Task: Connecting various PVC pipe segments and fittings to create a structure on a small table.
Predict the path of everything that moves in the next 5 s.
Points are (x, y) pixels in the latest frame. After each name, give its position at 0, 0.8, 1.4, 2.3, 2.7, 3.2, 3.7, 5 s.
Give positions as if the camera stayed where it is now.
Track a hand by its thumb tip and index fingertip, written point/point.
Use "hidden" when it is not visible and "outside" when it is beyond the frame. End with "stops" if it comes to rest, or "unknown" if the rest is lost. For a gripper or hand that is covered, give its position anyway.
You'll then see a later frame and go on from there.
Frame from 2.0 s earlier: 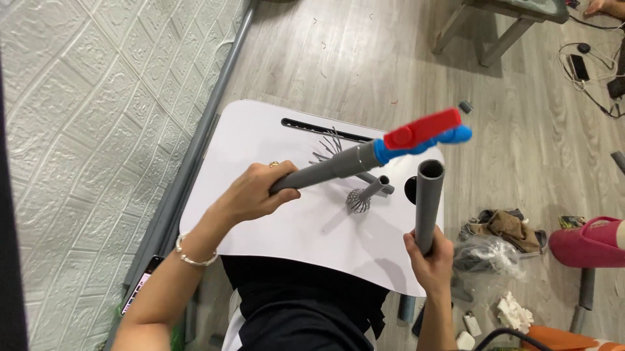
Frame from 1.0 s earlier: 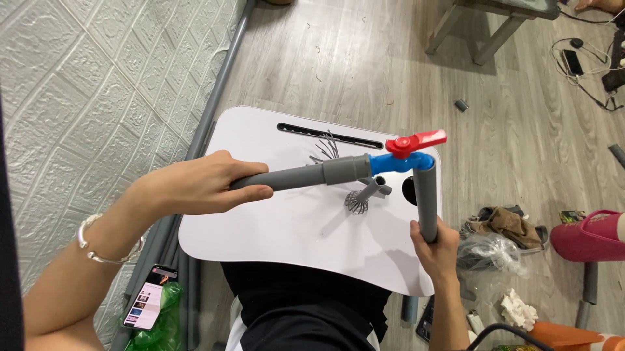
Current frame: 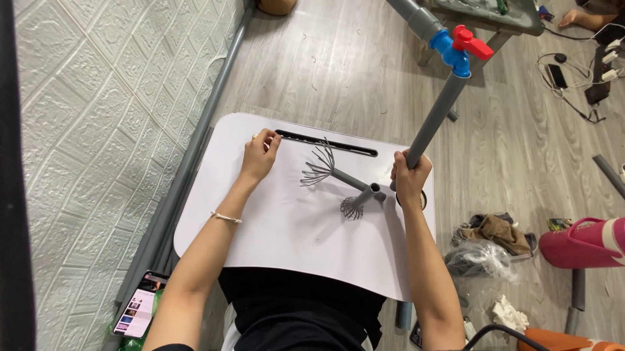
grey pipe with blue and red tap: (402, 8) (371, 25) (392, 31) (372, 43) (361, 50) (367, 49) (369, 45) (464, 27)
plain grey PVC pipe: (430, 127) (436, 127) (440, 138) (437, 144) (439, 145) (440, 140) (440, 139) (445, 134)
left hand: (278, 135)/(278, 138) (284, 148)/(282, 153) (285, 151)/(284, 156) stops
right hand: (398, 152)/(398, 163) (412, 147)/(407, 162) (404, 146)/(400, 160) (401, 153)/(399, 164) (401, 156)/(400, 164) (402, 154)/(399, 162) (402, 154)/(399, 161) (407, 147)/(403, 157)

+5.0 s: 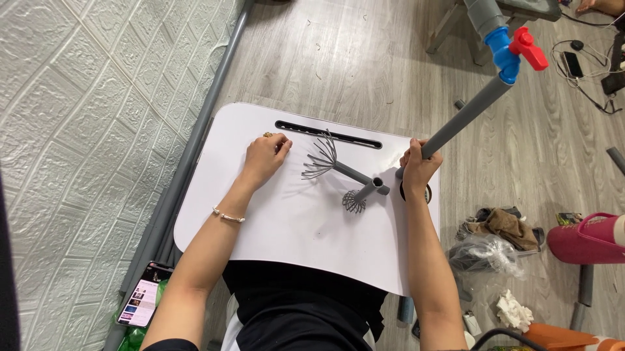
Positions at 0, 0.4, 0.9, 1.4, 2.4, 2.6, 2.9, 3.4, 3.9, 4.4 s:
grey pipe with blue and red tap: (480, 10) outside (358, 60) (221, 175) (239, 181) (244, 178) (238, 173) stops
plain grey PVC pipe: (454, 125) (450, 124) (471, 166) (452, 182) (435, 191) (305, 206) (279, 203) (261, 205) (251, 195) (251, 195)
black smartphone: hidden hidden hidden (436, 314) (436, 314) (436, 314) (436, 314) (436, 314) (439, 292) (434, 309)
left hand: (288, 143)/(287, 148) (274, 116)/(269, 122) (368, 94)/(373, 36) (248, 136)/(231, 123) (248, 167)/(227, 147) (251, 181)/(234, 162) (242, 182)/(230, 168) (253, 187)/(228, 168) (248, 182)/(222, 165) (245, 189)/(217, 167)
right hand: (415, 138)/(410, 148) (412, 138)/(409, 152) (441, 177)/(443, 179) (435, 208)/(443, 210) (392, 245)/(410, 225) (304, 264)/(312, 235) (266, 237)/(276, 209) (258, 242)/(253, 217) (429, 306)/(420, 308) (418, 306)/(450, 318)

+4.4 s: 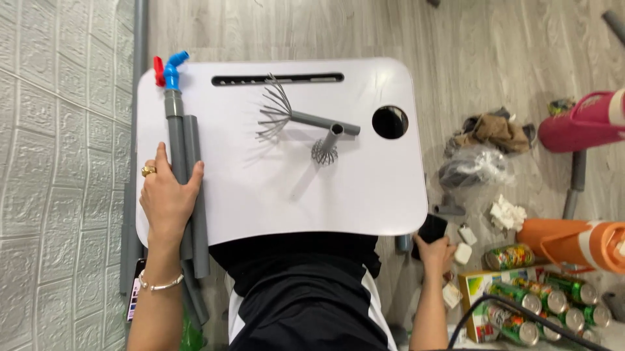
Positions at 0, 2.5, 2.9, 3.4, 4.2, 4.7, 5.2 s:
short frayed grey pipe collar: hidden hidden (473, 201) (392, 162) (362, 172) (382, 123) (357, 123)
black smartphone: (430, 233) hidden (423, 248) stops
left hand: (201, 164)/(162, 146) (244, 202)/(226, 181) (215, 190)/(194, 165) (215, 189)/(196, 163) (217, 184)/(197, 161) (217, 184)/(196, 161) (211, 185)/(197, 161)
right hand: (414, 234)/(445, 239) (434, 203)/(443, 203) (475, 196)/(476, 194) (392, 176)/(402, 158) (357, 188)/(370, 152) (365, 141)/(387, 107) (358, 136)/(350, 120)

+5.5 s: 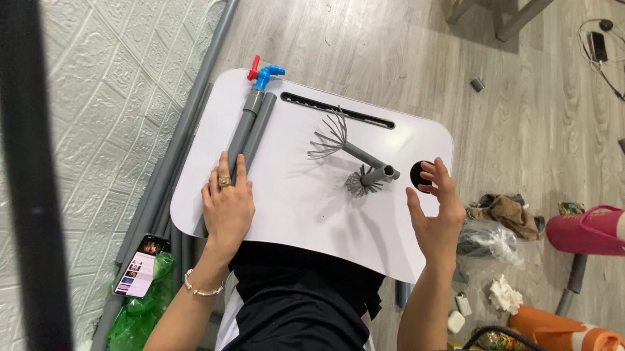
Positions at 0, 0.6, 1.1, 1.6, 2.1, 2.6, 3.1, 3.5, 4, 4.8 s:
grey PVC tee fitting: hidden (451, 270) (452, 271) (488, 248) (410, 165) (402, 163) (398, 165) stops
right hand: (411, 186)/(436, 159) (447, 279)/(460, 277) (444, 274)/(461, 271) (493, 262)/(510, 241) (410, 174)/(426, 154) (404, 171)/(415, 151) (396, 174)/(412, 149) (408, 183)/(437, 153) (377, 184)/(383, 177) (370, 187)/(375, 173)

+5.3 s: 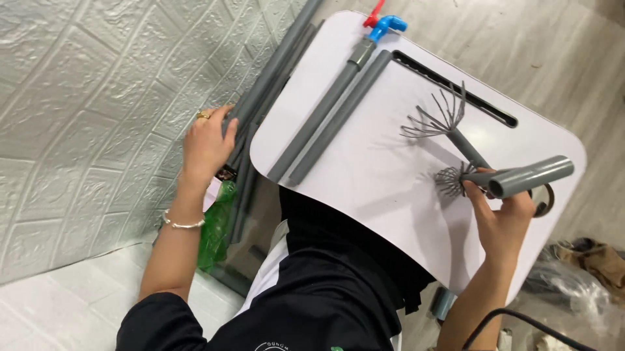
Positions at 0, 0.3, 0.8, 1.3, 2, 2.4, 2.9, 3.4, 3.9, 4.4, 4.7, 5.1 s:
grey pipe with small whisk end: (474, 179) (473, 177) (477, 183) (473, 179) (475, 179) (476, 182) (478, 184) (493, 186) (480, 201) (443, 206) (433, 194) (421, 179)
short frayed grey pipe collar: (463, 179) (465, 176) (466, 182) (461, 179) (463, 178) (466, 181) (469, 185) (478, 186) (458, 198) (425, 201) (412, 188) (403, 176)
grey PVC tee fitting: (527, 177) (534, 174) (530, 180) (517, 171) (512, 174) (517, 181) (531, 183) (556, 192) (584, 225) (542, 245) (518, 230) (447, 200)
left hand: (233, 127)/(229, 113) (226, 178)/(206, 173) (219, 182)/(207, 166) (203, 172)/(195, 168) (214, 171)/(205, 169) (273, 184)/(269, 188) outside outside (430, 210)/(421, 162) (419, 200)/(413, 186) (407, 187)/(401, 175) (399, 179)/(391, 166)
right hand: (466, 185)/(480, 171) (468, 182)/(482, 168) (467, 186)/(480, 175) (463, 179)/(472, 173) (461, 183)/(473, 175) (467, 195)/(483, 177) (496, 196)/(512, 173) (515, 194)/(537, 182) (543, 224)/(539, 203) (532, 240)/(512, 219) (489, 214)/(500, 200) (453, 217)/(473, 191)

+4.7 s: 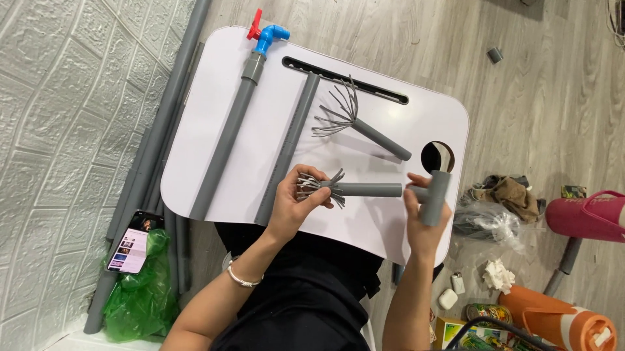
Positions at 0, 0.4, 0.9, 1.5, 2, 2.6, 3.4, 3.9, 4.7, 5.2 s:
grey pipe with wide splayed prongs: (365, 131) (365, 131) (365, 131) (365, 131) (365, 131) (365, 131) (365, 131) (404, 94) (436, 80) outside
grey pipe with small whisk end: (352, 189) (338, 179) (346, 197) (366, 185) (366, 194) (368, 191) (399, 155) stops
short frayed grey pipe collar: (334, 188) (323, 180) (335, 195) (374, 192) (388, 200) (357, 191) (381, 145) stops
grey PVC tee fitting: (433, 198) (371, 189) (381, 188) stops
left hand: (328, 190)/(321, 179) (319, 184)/(310, 173) (328, 197)/(322, 179) (306, 181)/(296, 146) (309, 184)/(310, 163) (321, 193)/(322, 176) (316, 186)/(320, 173) (318, 188)/(325, 180) (295, 164)/(290, 139) (298, 168)/(287, 139)
right hand: (407, 191)/(412, 176) (381, 202)/(389, 174) (361, 211)/(373, 184) (385, 211)/(381, 204) (396, 202)/(402, 189) (379, 190)/(389, 177) (440, 165)/(438, 157) (402, 126)/(415, 116) (466, 115)/(440, 119) outside/(619, 112)

